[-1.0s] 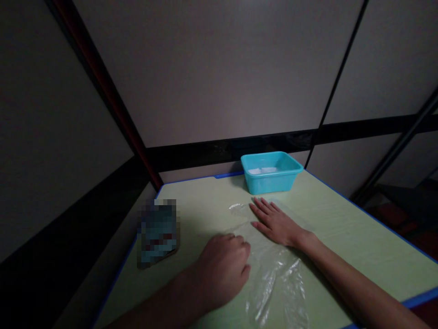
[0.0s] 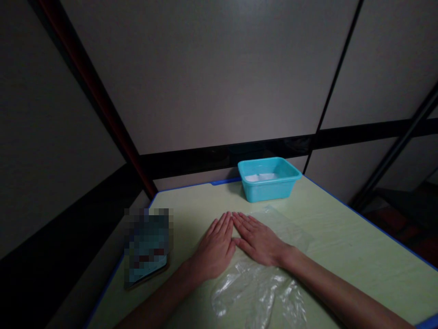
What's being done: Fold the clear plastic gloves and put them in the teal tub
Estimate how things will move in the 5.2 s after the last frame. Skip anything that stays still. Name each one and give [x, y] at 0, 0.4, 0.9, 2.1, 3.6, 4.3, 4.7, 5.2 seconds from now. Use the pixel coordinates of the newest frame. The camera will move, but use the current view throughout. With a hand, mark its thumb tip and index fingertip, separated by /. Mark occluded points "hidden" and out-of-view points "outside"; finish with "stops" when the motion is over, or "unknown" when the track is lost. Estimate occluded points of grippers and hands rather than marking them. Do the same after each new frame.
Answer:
clear plastic glove: [259, 261] [256, 256] [258, 252] [260, 242] stops
left hand: [233, 241]/[235, 221] [233, 242]/[236, 221] [231, 234]/[236, 217] [226, 226]/[233, 212] [224, 220]/[226, 205] [235, 243]/[231, 222] stops
right hand: [235, 242]/[232, 219] [256, 229]/[251, 211] [264, 224]/[261, 207] [266, 225]/[262, 205] [274, 223]/[273, 203] [265, 224]/[265, 201] [226, 255]/[224, 222] [262, 240]/[254, 215]

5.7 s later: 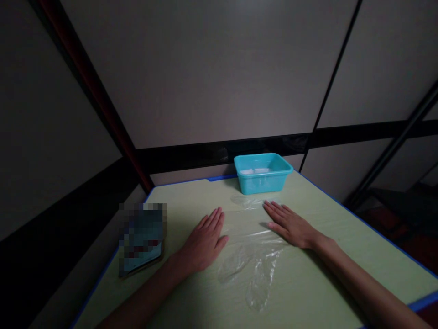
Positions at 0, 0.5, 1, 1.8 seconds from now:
left hand: [226, 238]/[225, 216] [261, 265]/[252, 231] [253, 278]/[245, 241] [263, 328]/[271, 268]

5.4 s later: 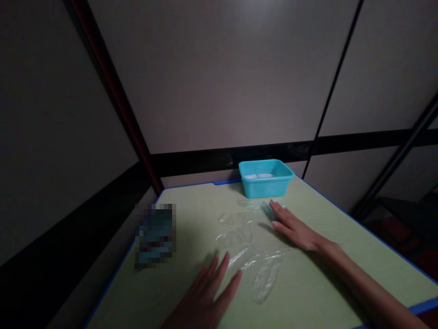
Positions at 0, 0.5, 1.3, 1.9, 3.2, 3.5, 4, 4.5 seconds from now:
left hand: [236, 323]/[244, 276] [253, 251]/[243, 220] [247, 256]/[237, 223] [240, 250]/[224, 220] [241, 216]/[242, 203] [240, 217]/[242, 204] [246, 224]/[241, 203] [245, 224]/[241, 202]
right hand: [272, 225]/[269, 204] [238, 226]/[235, 210] [259, 226]/[256, 207] [268, 222]/[267, 204] unknown

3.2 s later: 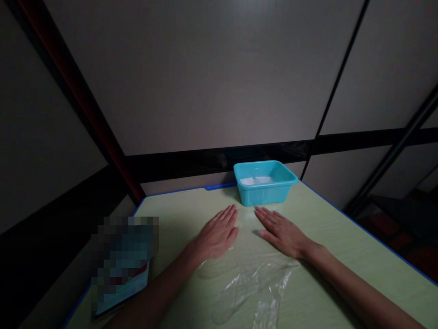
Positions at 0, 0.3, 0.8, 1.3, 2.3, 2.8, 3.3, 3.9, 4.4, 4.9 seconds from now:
left hand: [238, 229]/[239, 213] [238, 230]/[238, 214] [245, 240]/[238, 213] [244, 240]/[238, 212] [263, 323]/[251, 267] outside/[253, 264] outside/[253, 262] outside/[259, 270] [234, 225]/[235, 214] [232, 230]/[238, 214]

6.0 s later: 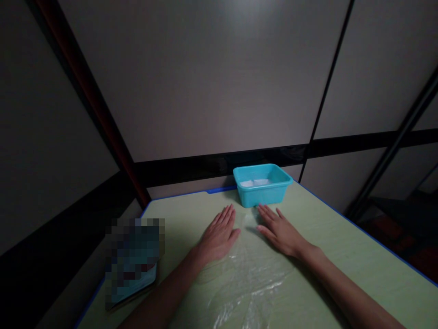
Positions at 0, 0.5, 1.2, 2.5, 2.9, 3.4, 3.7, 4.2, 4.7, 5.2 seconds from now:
left hand: [238, 231]/[236, 213] [239, 232]/[235, 215] [240, 229]/[233, 210] [256, 297]/[239, 247] [257, 305]/[247, 246] outside/[268, 284] outside/[268, 284] outside/[269, 294] outside/[256, 315] [241, 286]/[253, 287]
right hand: [257, 229]/[256, 209] [269, 231]/[267, 213] unknown

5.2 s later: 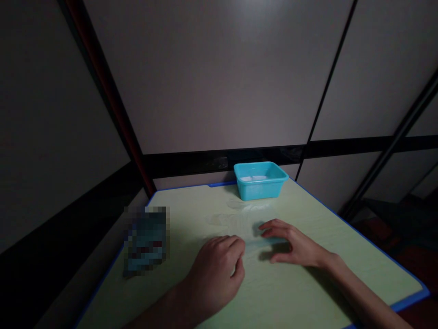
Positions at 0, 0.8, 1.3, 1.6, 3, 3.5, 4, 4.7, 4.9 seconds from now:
clear plastic glove: [248, 231] [293, 281] [249, 249] [244, 246] [244, 246] [244, 246] [244, 246] [237, 241] [235, 241]
left hand: [237, 259]/[246, 260] [226, 212]/[222, 215] [219, 205]/[221, 199] [235, 219]/[239, 213] [199, 212]/[202, 204] [200, 213]/[204, 206] [229, 215]/[232, 206] [226, 211]/[227, 199] [220, 206]/[221, 203]
right hand: [271, 261]/[262, 240] [297, 225]/[290, 222] [269, 216]/[266, 210] [271, 215]/[268, 208] unknown

